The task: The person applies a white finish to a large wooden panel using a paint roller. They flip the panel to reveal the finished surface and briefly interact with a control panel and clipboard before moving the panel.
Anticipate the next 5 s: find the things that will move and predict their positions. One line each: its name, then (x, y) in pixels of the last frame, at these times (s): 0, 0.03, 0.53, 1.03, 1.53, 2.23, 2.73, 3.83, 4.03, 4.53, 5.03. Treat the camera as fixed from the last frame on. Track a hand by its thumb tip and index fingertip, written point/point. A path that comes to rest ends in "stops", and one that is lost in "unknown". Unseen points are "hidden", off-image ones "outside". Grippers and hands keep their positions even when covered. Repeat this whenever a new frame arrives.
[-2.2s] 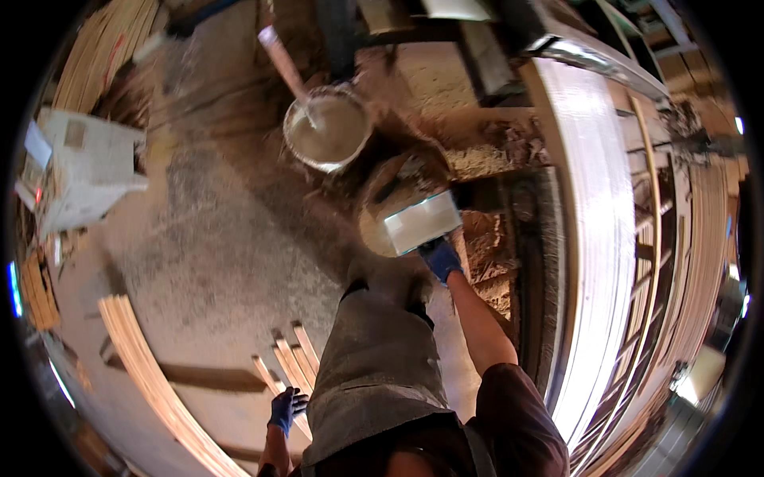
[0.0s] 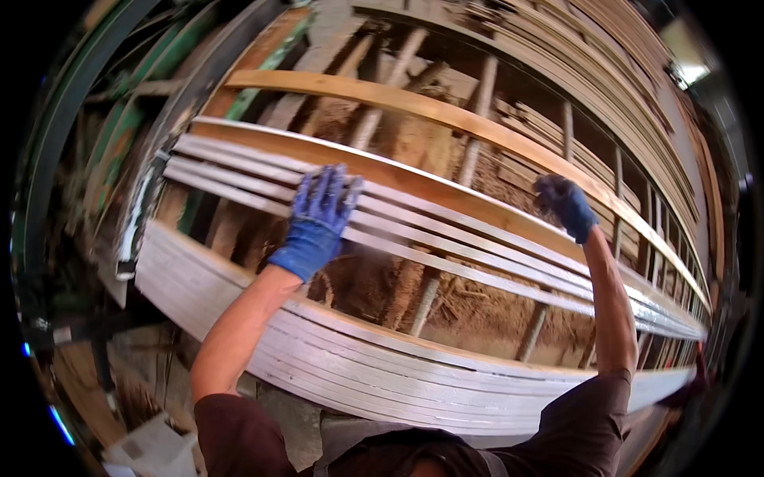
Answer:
bunch of long white-edged wooden slats: (442, 229) (441, 224) (449, 175) (467, 109) (474, 100) (485, 107) (488, 178) (465, 169) (458, 178) (437, 133) (444, 93)
left hand: (340, 232)/(352, 178) (343, 232)/(353, 176) (368, 180)/(366, 119) (323, 188)/(310, 143) (297, 245)/(279, 205) (299, 274)/(284, 234) (343, 287)/(335, 245) (380, 262)/(370, 243) (376, 259)/(369, 245) (417, 196)/(406, 181) (302, 310)/(288, 273)
right hand: (515, 240)/(512, 247) (513, 256)/(507, 261) (524, 226)/(512, 222) (531, 153)/(526, 147) (525, 142)/(519, 134) (524, 161)/(520, 156) (498, 296)/(488, 299) (523, 149)/(528, 145) (503, 178)/(511, 178) (501, 208)/(513, 208) (509, 172)/(514, 170)

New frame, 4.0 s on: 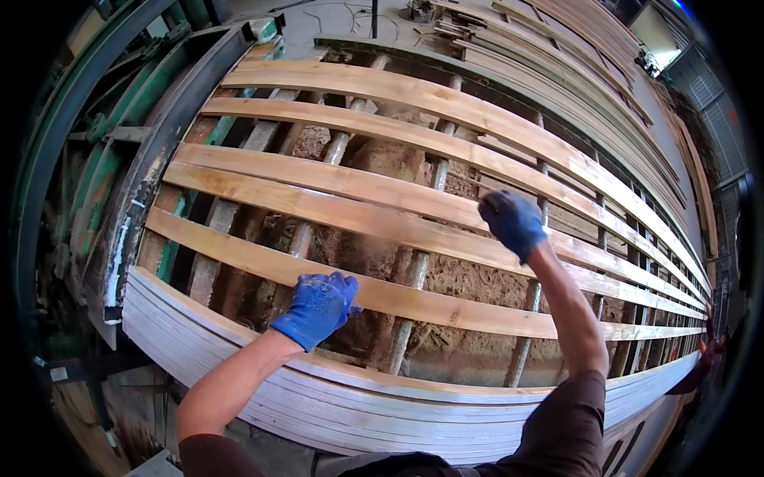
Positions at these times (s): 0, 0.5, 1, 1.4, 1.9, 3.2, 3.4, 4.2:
bunch of long white-edged wooden slats: (430, 221) (406, 173) (415, 125) (531, 126) stops
bunch of long white-edged wooden slats: (388, 405) (388, 405) (388, 405) (345, 404) (378, 359) (488, 203) (484, 201) (458, 284)
left hand: (355, 306)/(346, 292) (391, 240)/(379, 225) (279, 364)/(263, 328) (294, 419)/(265, 361) (340, 403)/(335, 340) (373, 359)/(391, 313) (365, 376)/(376, 337) (347, 400)/(336, 385)
right hand: (482, 212)/(490, 210) (483, 241)/(496, 239) (490, 202)/(495, 199) (446, 377)/(435, 373) (460, 339)/(448, 343) (515, 227)/(505, 224) (512, 223)/(504, 219) (462, 399)/(471, 388)

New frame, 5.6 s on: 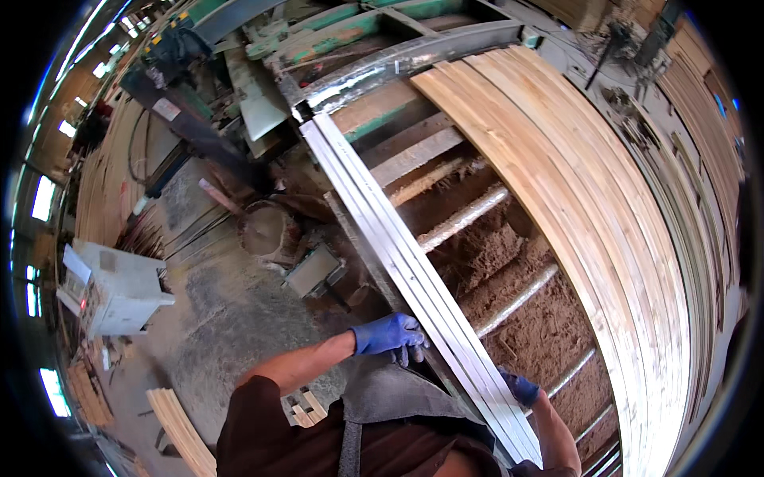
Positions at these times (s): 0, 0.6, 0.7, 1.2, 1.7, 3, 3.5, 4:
bunch of long white-edged wooden slats: (430, 304) (511, 304) (517, 328) (579, 349) (572, 374) (522, 342) (450, 279) (450, 279)
left hand: (422, 339)/(423, 345) (481, 287)/(479, 294) (463, 284)/(467, 291) (502, 237)/(507, 243) (475, 279)/(482, 296) (435, 285)/(474, 290) (453, 405)/(456, 388) (275, 382)/(280, 384)
right hand: (499, 379)/(490, 373) (525, 391)/(513, 391) (517, 393)/(506, 389) (561, 348)/(565, 339) (546, 371)/(539, 365) (522, 400)/(511, 399) (470, 405)/(470, 395) (395, 321)/(413, 302)

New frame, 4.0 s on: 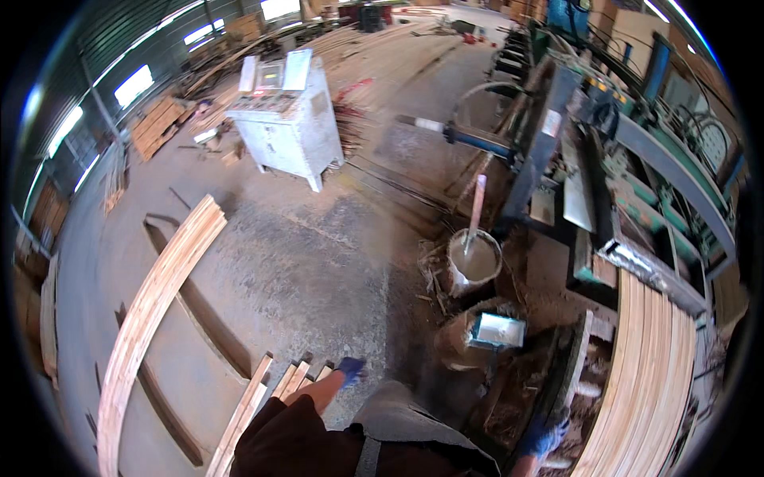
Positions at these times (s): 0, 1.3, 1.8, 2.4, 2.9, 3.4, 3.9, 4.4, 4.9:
left hand: (364, 363)/(364, 367) (342, 399)/(346, 407) (350, 387)/(354, 394) (360, 378)/(362, 381) (359, 377)/(358, 380) (352, 349)/(353, 352) (365, 308)/(368, 315) (355, 316)/(357, 324) (366, 312)/(366, 321)
right hand: (548, 414)/(568, 411) (469, 398)/(467, 392) (476, 393)/(477, 387) (529, 387)/(539, 372) (546, 384)/(567, 370) (540, 378)/(560, 369) (543, 373)/(558, 373) (536, 376)/(544, 376) (540, 373)/(556, 373)

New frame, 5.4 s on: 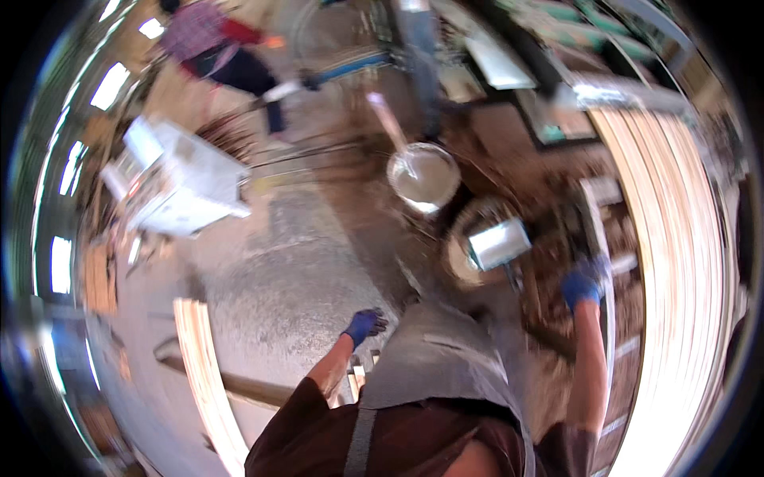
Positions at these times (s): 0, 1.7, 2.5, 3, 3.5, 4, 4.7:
left hand: (381, 314)/(387, 312) (342, 338)/(353, 341) (283, 325)/(293, 324) (246, 341)/(254, 339) (219, 325)/(227, 323) (193, 300)/(200, 299) (140, 227)/(144, 225)
right hand: (574, 272)/(581, 266) (435, 245)/(441, 230) (384, 203)/(393, 207) (284, 223)/(292, 225) (230, 209)/(234, 206) (164, 170)/(165, 166) (164, 169)/(165, 167)

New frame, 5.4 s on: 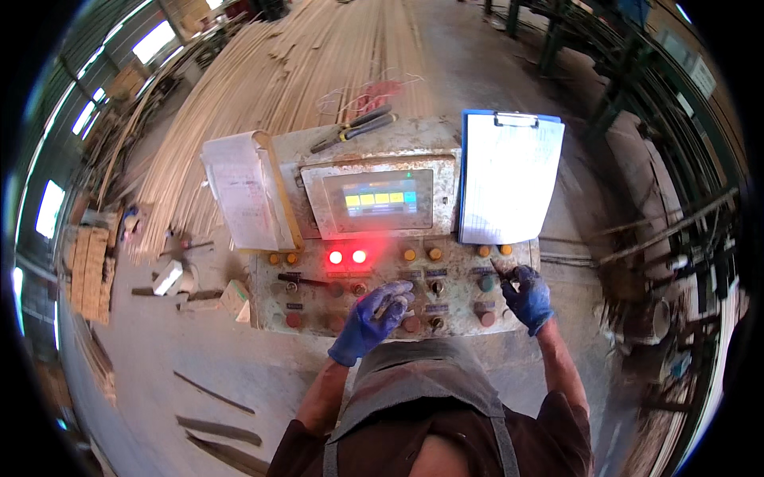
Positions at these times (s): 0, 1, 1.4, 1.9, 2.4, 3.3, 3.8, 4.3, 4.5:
dark pen: (503, 275) (508, 300) (518, 341) (526, 318) (535, 291) hidden hidden hidden hidden
left hand: (400, 302)/(406, 287) (346, 312)/(349, 298) (392, 316)/(401, 313) (367, 332)/(375, 326) (503, 363)/(506, 357) (643, 355)/(638, 358) (623, 396)/(618, 398) (654, 397)/(649, 399) (671, 388)/(666, 390)
right hand: (504, 284)/(508, 279) (502, 316)/(505, 308) (509, 352)/(514, 344) (501, 276)/(502, 263) (524, 390)/(524, 383) (511, 462)/(506, 455) outside (613, 469)/(610, 470) (616, 466)/(613, 467)

